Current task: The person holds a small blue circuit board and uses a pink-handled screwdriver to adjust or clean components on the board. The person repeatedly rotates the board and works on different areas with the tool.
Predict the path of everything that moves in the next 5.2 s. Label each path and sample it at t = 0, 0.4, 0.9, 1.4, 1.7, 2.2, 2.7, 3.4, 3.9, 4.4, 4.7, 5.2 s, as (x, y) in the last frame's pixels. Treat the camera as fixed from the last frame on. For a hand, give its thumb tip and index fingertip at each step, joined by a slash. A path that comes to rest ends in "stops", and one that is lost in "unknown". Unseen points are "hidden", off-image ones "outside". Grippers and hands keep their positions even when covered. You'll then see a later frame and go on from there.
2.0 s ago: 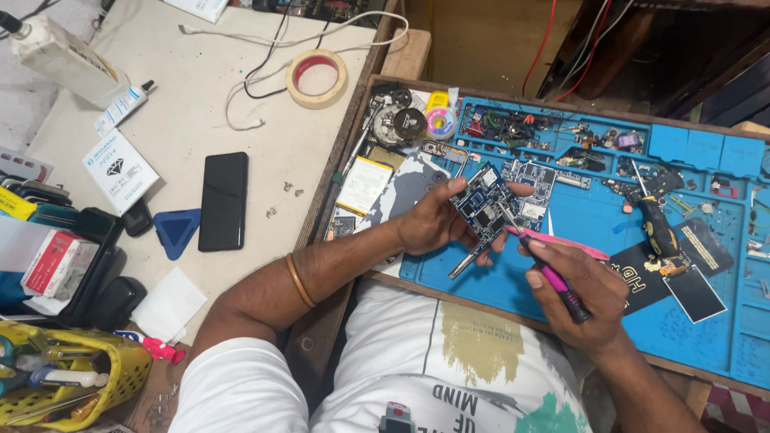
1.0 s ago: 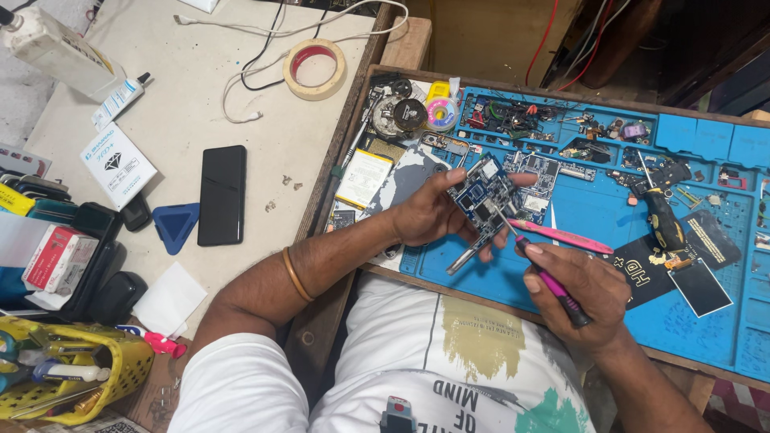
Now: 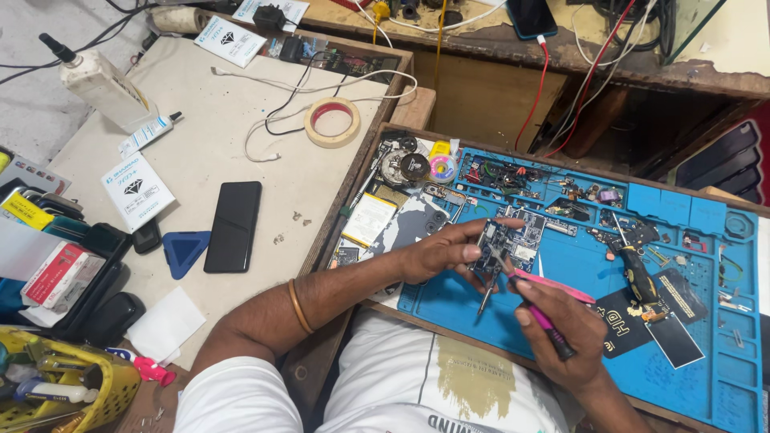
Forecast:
small blue circuit board: (491, 248) (491, 230) (498, 236) (490, 231) (480, 225) (489, 240) (504, 225) (503, 227) (502, 224) (506, 232) stops
pink-handled screwdriver: (538, 315) (546, 319) (546, 318) (539, 321) (552, 291) (543, 288) (568, 287) (563, 291) (559, 286) (564, 285) (563, 279) (570, 280)
left hand: (480, 252)/(517, 221) (482, 246)/(504, 196) (490, 263)/(511, 202) (482, 252)/(504, 197) (459, 221)/(502, 194) (465, 262)/(507, 197) (476, 235)/(498, 196) (474, 218)/(489, 194) (472, 220)/(483, 196) (475, 234)/(483, 210) (477, 239)/(481, 217) (477, 239)/(479, 221)
right hand: (519, 312)/(524, 285) (527, 311)/(530, 284) (526, 309)/(532, 285) (520, 311)/(522, 287) (533, 281)/(526, 266) (524, 276)/(505, 278) (559, 268)/(538, 278) (550, 274)/(530, 281) (531, 276)/(529, 270) (541, 269)/(546, 264) (545, 266)/(550, 260) (550, 266)/(560, 263)

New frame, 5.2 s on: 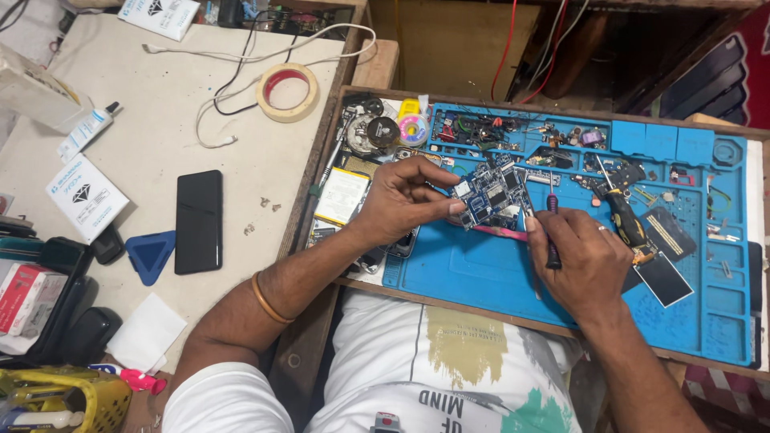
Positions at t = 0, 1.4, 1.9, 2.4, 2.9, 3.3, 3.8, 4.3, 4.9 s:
small blue circuit board: (487, 196) (488, 216) (490, 217) (491, 218) (491, 226) (491, 224) (491, 223) (509, 218) (488, 187)
pink-handled screwdriver: (552, 235) (574, 249) (562, 256) (564, 256) (567, 252) (573, 248) (572, 249) (592, 241) (572, 255)
left hand: (452, 205)/(452, 184) (454, 206)/(464, 184) (455, 210)/(466, 188) (459, 210)/(470, 189) (460, 215)/(472, 194) (461, 215)/(471, 194) (461, 218)/(473, 190) (464, 206)/(481, 203) (448, 179)/(457, 183)
right hand: (530, 223)/(541, 218) (554, 222)/(539, 202) (527, 232)/(534, 207) (525, 231)/(530, 208) (525, 229)/(528, 210) (528, 228)/(532, 216) (526, 229)/(530, 208) (547, 222)/(553, 205) (529, 240)/(543, 197)

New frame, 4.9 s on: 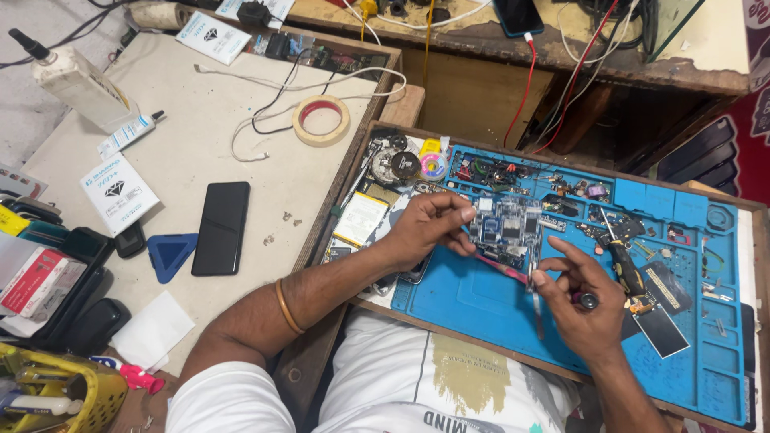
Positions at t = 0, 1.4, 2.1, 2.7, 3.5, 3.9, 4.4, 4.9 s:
pink-handled screwdriver: (580, 297) (578, 303) (577, 299) (577, 290) (575, 292) (568, 285) (575, 286) (588, 287)
right hand: (539, 279)/(556, 240) (535, 275)/(551, 249) (537, 273)/(555, 246) (536, 269)/(554, 233) (530, 272)/(547, 236) (535, 259)/(546, 241) (542, 262)/(549, 241) (547, 269)/(552, 247)

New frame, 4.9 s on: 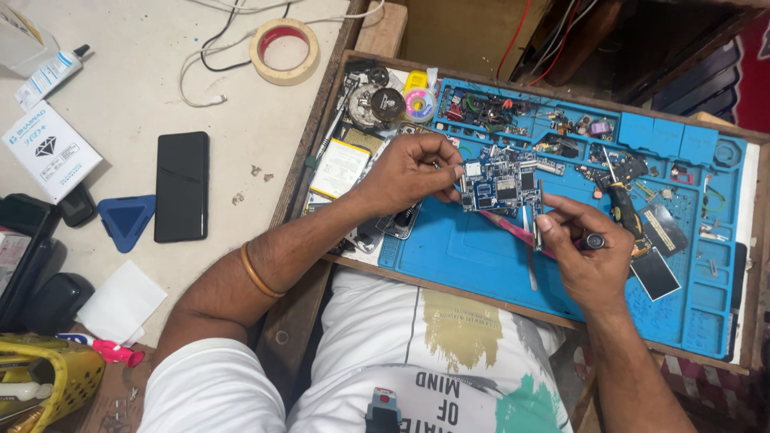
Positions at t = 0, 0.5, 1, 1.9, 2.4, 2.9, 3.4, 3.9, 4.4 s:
small blue circuit board: (499, 185) (501, 184) (499, 185) (511, 182) (512, 181) (507, 183) (504, 185) (525, 182) (528, 179)
pink-handled screwdriver: (586, 241) (585, 238) (576, 237) (583, 235) (584, 233) (575, 238) (582, 239) (610, 237) (615, 234)
left hand: (456, 169)/(456, 171) (458, 168)/(458, 169) (457, 165)/(459, 167) (442, 130)/(443, 87) (276, 146)/(237, 91) (189, 174)/(155, 128) (194, 206)/(171, 169) (265, 203)/(248, 166) (479, 187)/(492, 135)
right hand: (543, 223)/(549, 198) (543, 224)/(546, 199) (539, 225)/(540, 201) (549, 220)/(547, 204) (548, 219)/(546, 203) (542, 224)/(541, 207) (547, 228)/(544, 211) (571, 222)/(564, 206) (577, 218)/(567, 205)

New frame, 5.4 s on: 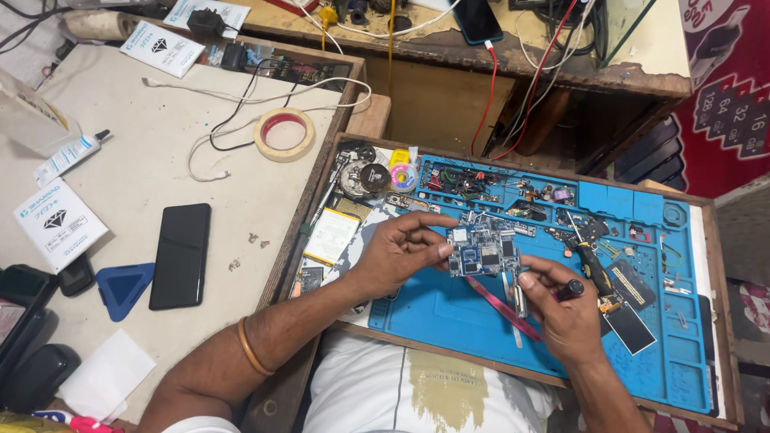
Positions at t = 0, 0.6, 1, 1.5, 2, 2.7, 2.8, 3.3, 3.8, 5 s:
small blue circuit board: (482, 251) (482, 243) (479, 251) (481, 270) (482, 274) (480, 277) (480, 277) (483, 273) (485, 278) (464, 231)
pink-handled screwdriver: (565, 291) (560, 302) (560, 310) (556, 311) (554, 309) (552, 308) (552, 308) (562, 302) (558, 293) (541, 301)
left hand: (445, 251)/(455, 226) (442, 254)/(449, 223) (440, 244)/(453, 221) (449, 263)/(463, 239) (448, 263)/(462, 241) (451, 265)/(465, 243) (450, 264)/(464, 242) (447, 262)/(460, 240) (451, 272)/(465, 254) (426, 226)/(432, 205)
right hand: (523, 278)/(520, 261) (521, 281)/(528, 259) (521, 284)/(525, 270) (518, 286)/(520, 266) (516, 285)/(519, 263) (514, 286)/(514, 273) (515, 287)/(514, 274) (521, 285)/(527, 259) (519, 279)/(517, 269) (501, 295)/(504, 256)

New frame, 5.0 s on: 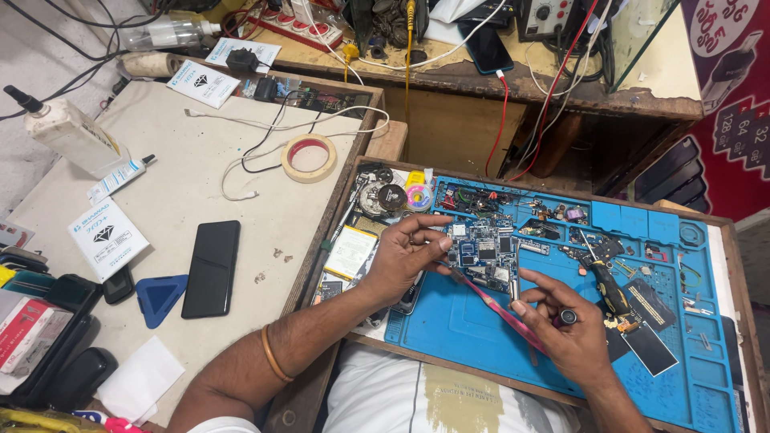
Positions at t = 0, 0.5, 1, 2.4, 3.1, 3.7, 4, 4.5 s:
small blue circuit board: (481, 247) (483, 247) (491, 256) (488, 264) (485, 268) (482, 270) (495, 261) (491, 264)
left hand: (444, 242)/(450, 221) (445, 243)/(451, 221) (450, 255)/(455, 234) (459, 272)/(452, 292) (462, 274)/(457, 294) (463, 277)/(457, 297) (455, 261)/(462, 277) (456, 264)/(455, 278)
right hand: (520, 311)/(522, 272) (521, 309)/(526, 272) (516, 310)/(530, 271) (528, 300)/(527, 274) (521, 306)/(525, 275) (517, 310)/(521, 281) (532, 299)/(532, 273) (527, 304)/(530, 277)

